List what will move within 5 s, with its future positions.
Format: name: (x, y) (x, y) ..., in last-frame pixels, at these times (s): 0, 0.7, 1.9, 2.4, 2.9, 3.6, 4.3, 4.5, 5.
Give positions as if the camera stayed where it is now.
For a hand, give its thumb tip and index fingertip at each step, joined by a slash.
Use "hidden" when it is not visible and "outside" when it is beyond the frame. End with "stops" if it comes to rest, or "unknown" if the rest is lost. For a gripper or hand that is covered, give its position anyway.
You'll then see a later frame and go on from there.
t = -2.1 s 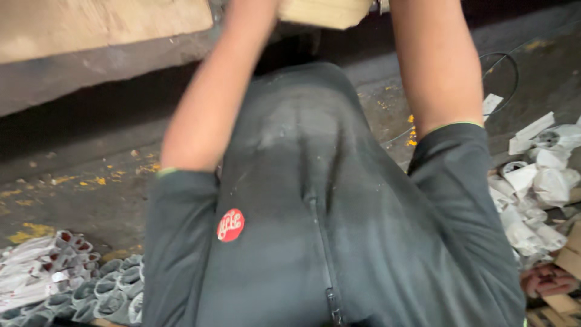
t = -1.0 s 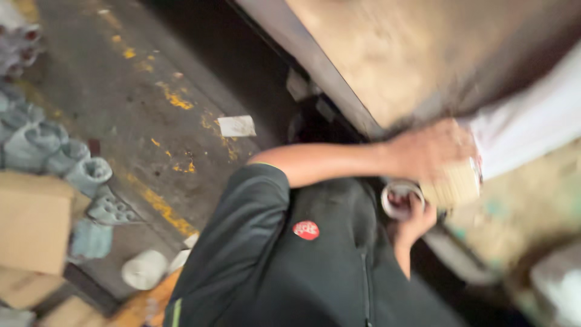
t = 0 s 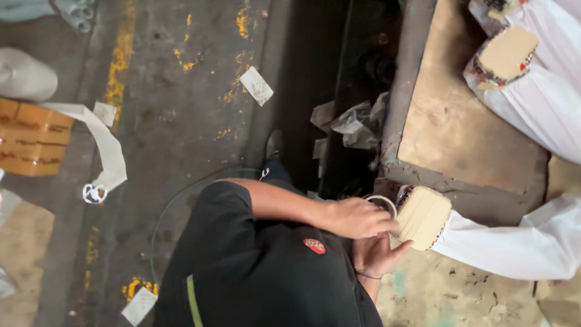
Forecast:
red printed tape roll: (379, 211) hidden (354, 222) (349, 212) (320, 183) (378, 239) (411, 283) (418, 293) (418, 293)
white plastic-wrapped curved part with cardboard end cap: (517, 247) (517, 247) (517, 247) (517, 247) (517, 247) (517, 247) (522, 256) (522, 252) (523, 232)
left hand: (376, 240)/(399, 224) (374, 218)/(375, 216) (371, 222)/(370, 221) (370, 193)/(368, 198) (330, 175)/(331, 174) (378, 254)/(396, 249) (399, 221)/(391, 200) (404, 220)/(402, 211) (414, 177)/(412, 168)
right hand: (411, 242)/(378, 209) (373, 222)/(381, 222) (375, 223)/(380, 224) (367, 230)/(372, 234) (351, 231)/(356, 221) (361, 250)/(419, 229) (391, 268)/(429, 272) (436, 261)/(456, 270) (464, 200)/(473, 219)

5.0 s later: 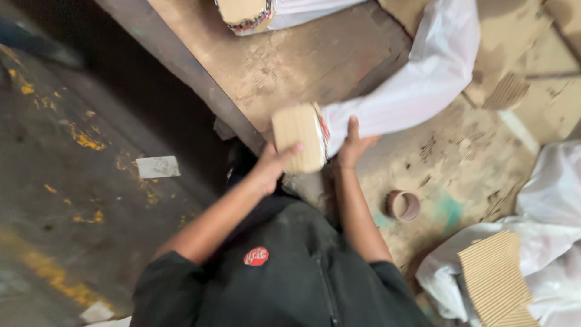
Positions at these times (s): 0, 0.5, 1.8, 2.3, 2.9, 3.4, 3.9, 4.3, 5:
white plastic-wrapped curved part with cardboard end cap: (413, 93) (359, 37) (357, 29) stops
left hand: (301, 145)/(297, 132) (270, 73)/(268, 67) (130, 212)/(130, 207) (178, 150)/(179, 143) (144, 111)/(145, 107) (99, 112)/(103, 100) unknown
right hand: (354, 114)/(379, 112) (330, 44)/(365, 55) (291, 163)/(318, 148) (299, 160)/(321, 148) (304, 160)/(321, 150) (308, 159)/(322, 151) (307, 160)/(317, 153) stops

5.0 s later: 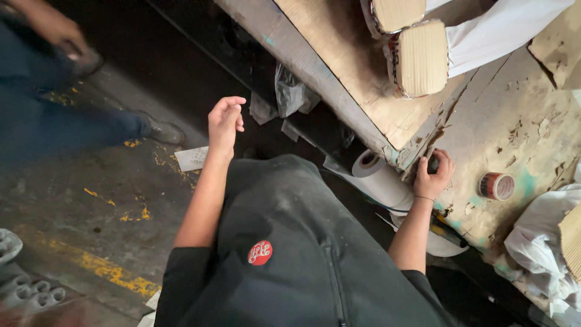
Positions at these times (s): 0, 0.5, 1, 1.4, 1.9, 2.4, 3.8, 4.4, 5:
left hand: (238, 106)/(243, 102) (248, 95)/(253, 94) (248, 99)/(252, 96) (252, 101)/(257, 98) (254, 101)/(259, 98) (259, 104)/(263, 102) (262, 106)/(266, 105) (259, 112)/(264, 114) (249, 137)/(252, 139)
right hand: (423, 156)/(434, 151) (422, 156)/(433, 151) (423, 151)/(437, 144) (423, 151)/(445, 143) (426, 155)/(446, 144) (419, 158)/(432, 151) (411, 153)/(424, 147) (409, 154)/(422, 153) (416, 130)/(430, 128)

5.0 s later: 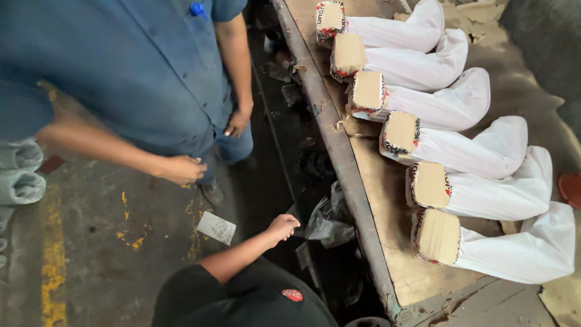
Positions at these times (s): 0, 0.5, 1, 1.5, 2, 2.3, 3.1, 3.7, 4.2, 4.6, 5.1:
left hand: (302, 221)/(302, 225) (306, 240)/(307, 243) outside outside outside outside outside outside outside outside outside
right hand: (437, 303)/(451, 309) (427, 324)/outside outside outside outside outside outside outside outside outside outside

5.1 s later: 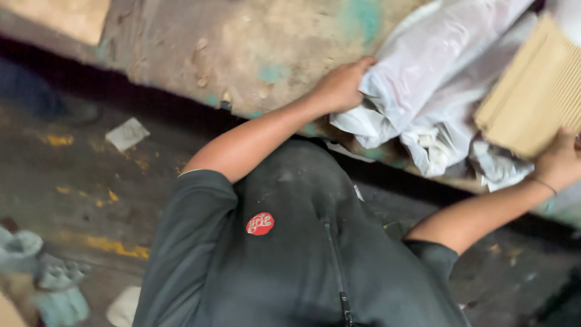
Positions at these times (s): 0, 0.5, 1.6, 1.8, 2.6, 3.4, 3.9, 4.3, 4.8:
white plastic-wrapped curved part: (436, 50) (424, 58) (264, 37) (259, 36) (261, 77) (283, 18) outside outside outside
stack of corrugated cardboard sheets: (536, 86) (532, 100) (514, 104) stops
corrugated cardboard sheet: hidden (556, 128) (295, 76) (316, 82) (359, 93) (259, 88) (262, 120) (265, 123) (260, 74)
left hand: (358, 93)/(374, 58) (352, 93)/(367, 60) (214, 104)/(226, 70) (220, 107)/(221, 71) (251, 97)/(234, 50) (245, 111)/(261, 95) (230, 74)/(232, 68) (237, 78)/(237, 69) (211, 80)/(229, 60)
right hand: (569, 121)/(571, 122) outside/(575, 162) (326, 69)/(339, 55) (292, 57)/(299, 43) (396, 100)/(408, 98) (250, 140)/(254, 137) (242, 155)/(248, 151) (257, 149)/(265, 145) (225, 110)/(229, 101)

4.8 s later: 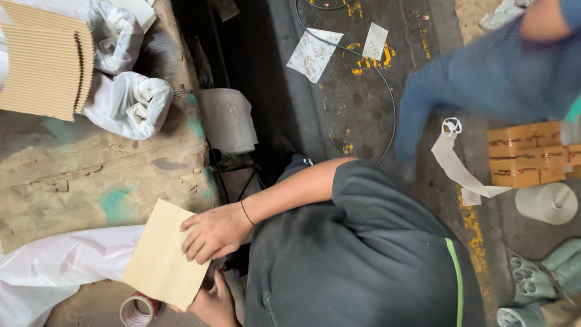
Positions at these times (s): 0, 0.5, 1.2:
white plastic-wrapped curved part: (64, 256) (72, 269) hidden
corrugated cardboard sheet: (170, 254) (175, 263) (184, 247)
left hand: (214, 272)/(190, 269) (216, 287)/(204, 290) (220, 246)/(164, 255)
right hand: (214, 260)/(204, 262) (234, 259)/(224, 257) (224, 242)/(159, 246)

